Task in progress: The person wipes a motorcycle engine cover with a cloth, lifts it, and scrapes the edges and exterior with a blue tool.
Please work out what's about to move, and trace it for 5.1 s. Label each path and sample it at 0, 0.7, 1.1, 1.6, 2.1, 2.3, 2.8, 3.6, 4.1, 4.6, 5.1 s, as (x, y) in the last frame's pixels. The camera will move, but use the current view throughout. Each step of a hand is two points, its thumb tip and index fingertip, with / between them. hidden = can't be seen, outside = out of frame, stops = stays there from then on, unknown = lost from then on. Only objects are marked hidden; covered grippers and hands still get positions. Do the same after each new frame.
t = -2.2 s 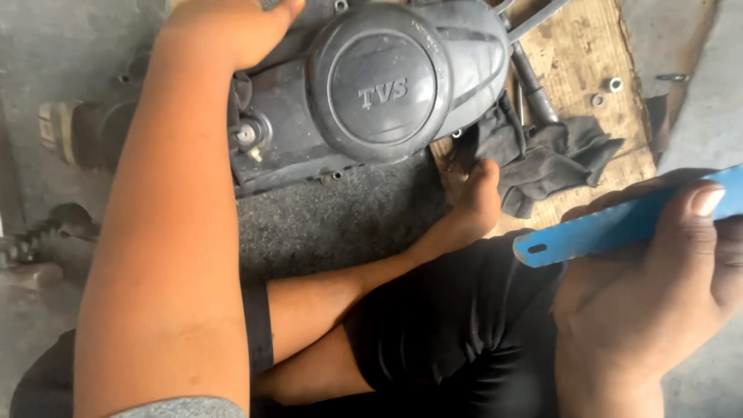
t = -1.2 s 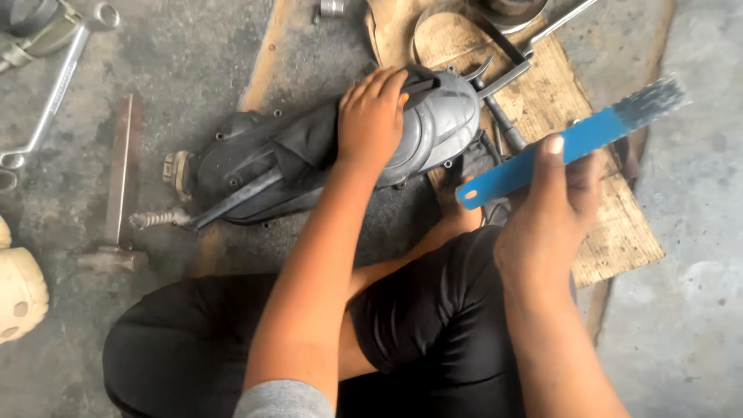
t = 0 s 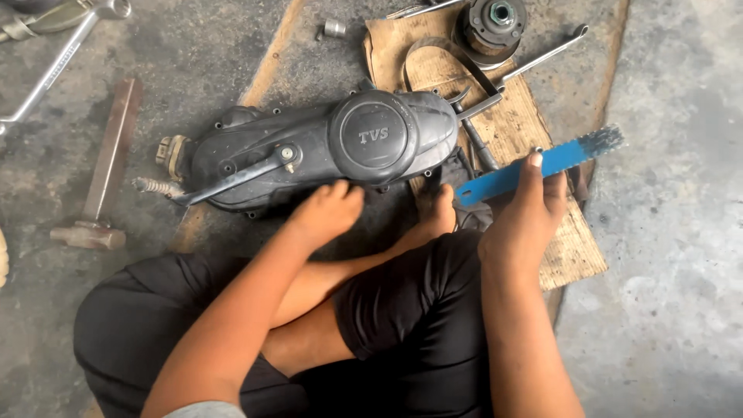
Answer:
grey TVS engine cover with kick lever: (319, 149) (319, 149) (319, 149) (319, 149) (314, 151) (314, 154) (341, 181) (351, 136) (347, 142) (333, 152) (317, 154)
blue hacksaw blade: (540, 166) (626, 223) (586, 274) hidden hidden hidden hidden hidden hidden hidden hidden
black cloth: (354, 226) (7, 376) (92, 388) hidden hidden hidden hidden hidden hidden hidden hidden
left hand: (349, 214)/(355, 204) (20, 393)/(14, 366) (102, 367)/(90, 358) (149, 178)/(166, 185) (135, 187)/(172, 171) (133, 180)/(168, 171) (104, 107)/(152, 150) (202, 108)/(172, 96) (191, 112)/(201, 114) (183, 115)/(203, 125) (177, 126)/(202, 127)
right hand: (535, 162)/(527, 163) (625, 218)/(624, 218) (571, 290)/(570, 293) (466, 111)/(476, 113) (445, 100)/(469, 112) (448, 97)/(467, 110) (486, 92)/(495, 121) (482, 95)/(485, 106) (479, 95)/(482, 118) (464, 80)/(486, 88) (365, 89)/(377, 82)

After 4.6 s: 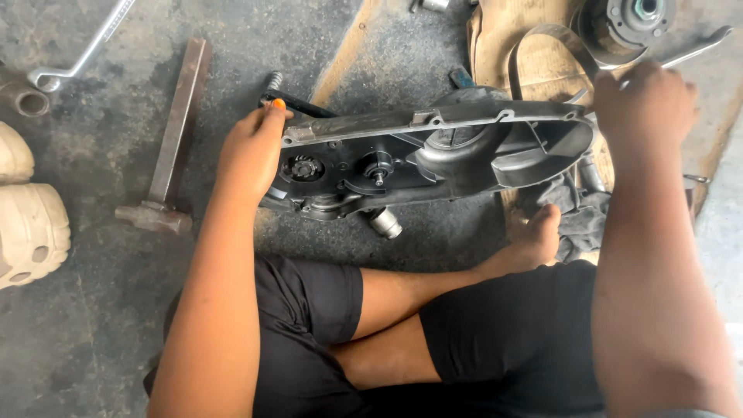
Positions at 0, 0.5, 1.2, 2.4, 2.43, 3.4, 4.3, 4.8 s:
grey TVS engine cover with kick lever: (424, 153) (406, 155) (408, 183) (406, 194) (406, 197) (395, 192) (386, 189) (387, 190)
silver socket: (385, 223) (385, 223) (385, 223) (401, 275) (412, 284) (432, 95) (426, 113) (382, 136)
left hand: (277, 104)/(290, 114) (269, 117)/(289, 118) (319, 189)/(308, 156) (322, 214)/(311, 179) (322, 217)/(312, 181) (323, 233)/(313, 188) (324, 226)/(313, 180) (327, 228)/(315, 181)
right hand: (596, 82)/(619, 94) (496, 89)/(500, 77) (509, 158)/(528, 111) (417, 275)/(396, 251) (428, 283)/(405, 257) (412, 94)/(420, 86) (446, 132)/(438, 110) (398, 158)/(375, 145)

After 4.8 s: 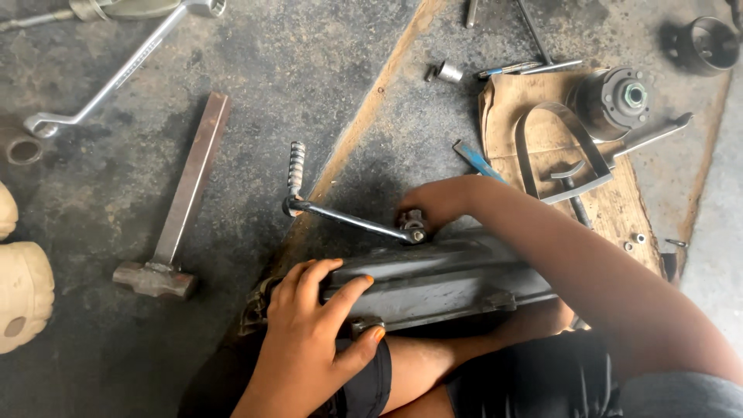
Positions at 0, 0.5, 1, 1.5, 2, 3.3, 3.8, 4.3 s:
grey TVS engine cover with kick lever: (430, 284) (449, 262) (446, 269) (436, 259) (434, 257) (458, 230) (397, 236) (325, 243)
left hand: (379, 334)/(365, 280) (367, 289)/(360, 249) (352, 267)/(346, 246) (336, 199)/(312, 202) (353, 236)/(341, 210) (373, 234)/(330, 227) unknown
right hand: (421, 237)/(395, 219) (564, 202)/(567, 190) (571, 210)/(576, 223) (565, 223)/(561, 229) (568, 217)/(562, 217) (590, 181)/(588, 176) outside/(295, 405) outside

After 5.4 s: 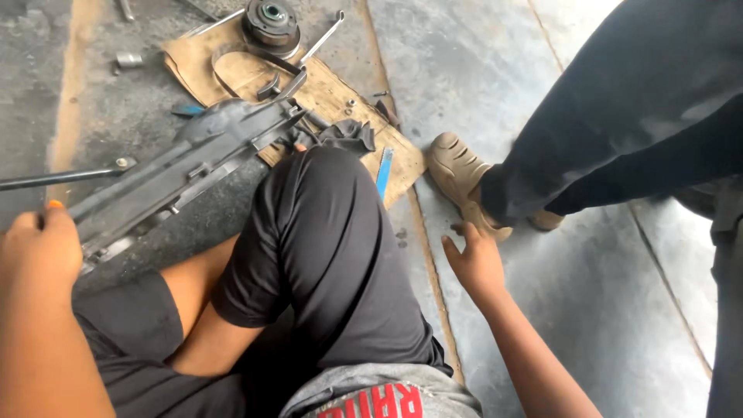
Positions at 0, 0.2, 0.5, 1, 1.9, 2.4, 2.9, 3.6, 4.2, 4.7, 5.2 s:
grey TVS engine cover with kick lever: (174, 174) (146, 193) (159, 181) (160, 185) (93, 207) (97, 206) (93, 207) (124, 197) (128, 195) (103, 200) (110, 197)
blue hacksaw blade: (384, 174) (384, 174) (384, 174) (384, 174) (158, 138) (189, 145) (193, 147) (235, 113) (244, 127) (234, 167) (221, 182)
left hand: (47, 208)/(45, 226) (16, 228)/(6, 246) (30, 214)/(20, 227) (31, 226)/(33, 239) (4, 232)/(14, 249) (7, 232)/(17, 244) (7, 233)/(14, 246) (24, 231)/(30, 241) (21, 231)/(24, 239) (14, 225)/(19, 240) (21, 223)/(27, 240)
right hand: (444, 238)/(454, 225) (421, 266)/(429, 256) (391, 233)/(397, 226) (398, 194)/(404, 196) (176, 98)/(178, 91) (193, 123)/(210, 110) (201, 123)/(214, 112) (239, 79)/(250, 74) (210, 143)/(210, 134) (202, 171)/(201, 161) (194, 186)/(195, 179)

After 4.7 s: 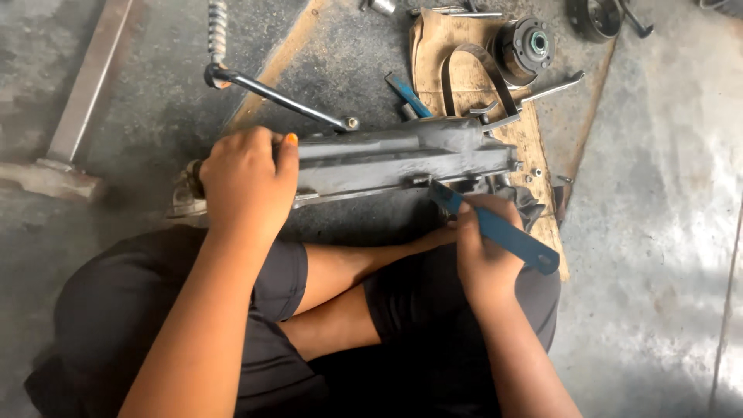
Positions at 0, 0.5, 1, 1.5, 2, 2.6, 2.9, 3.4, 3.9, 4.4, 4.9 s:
grey TVS engine cover with kick lever: (360, 165) (366, 166) (364, 168) (364, 163) (376, 165) (367, 159) (344, 166) (365, 155) (363, 159) (376, 156) (366, 160)
blue hacksaw blade: (493, 226) (475, 229) (491, 220) (497, 223) (558, 182) (469, 184) (471, 186) (433, 194) (453, 189) (489, 182) (417, 209)
left hand: (290, 141)/(275, 150) (294, 142)/(278, 151) (298, 142)/(279, 146) (293, 138)/(276, 149) (302, 142)/(281, 146) (282, 144)/(265, 154) (260, 150)/(241, 153) (283, 136)/(265, 142) (288, 140)/(269, 141) (297, 137)/(274, 140) (293, 141)/(271, 145)
right hand: (464, 208)/(470, 199) (449, 217)/(452, 210) (452, 203)/(458, 196) (466, 203)/(471, 197) (536, 168)/(541, 159) (471, 198)/(477, 161) (472, 198)/(486, 168) (450, 194)/(456, 166) (471, 186)/(483, 172) (478, 193)/(498, 159) (435, 205)/(435, 164)

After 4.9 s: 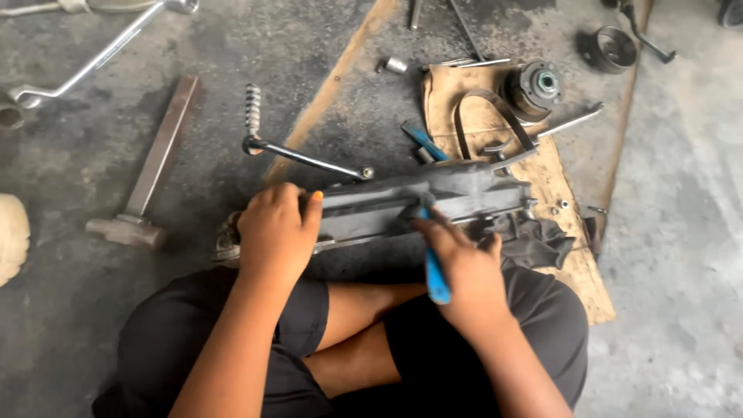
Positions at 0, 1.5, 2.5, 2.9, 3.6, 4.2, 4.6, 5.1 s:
grey TVS engine cover with kick lever: (383, 209) (366, 211) (369, 211) (377, 201) (363, 188) (358, 184) (358, 191) (358, 192)
blue hacksaw blade: (432, 253) (413, 268) (406, 194) (385, 177) (412, 205) (403, 198) (398, 195) (393, 197)
left hand: (318, 197)/(300, 199) (320, 197)/(299, 204) (318, 194)/(306, 201) (317, 192)/(308, 197) (333, 184)/(318, 202) (328, 191)/(321, 195) (332, 200)/(321, 198) (327, 212)/(321, 202)
right hand: (449, 249)/(447, 212) (399, 262)/(397, 245) (392, 205)/(396, 193) (375, 190)/(380, 186) (392, 220)/(411, 202) (368, 208)/(374, 197) (372, 225)/(373, 216) (367, 227)/(368, 223)

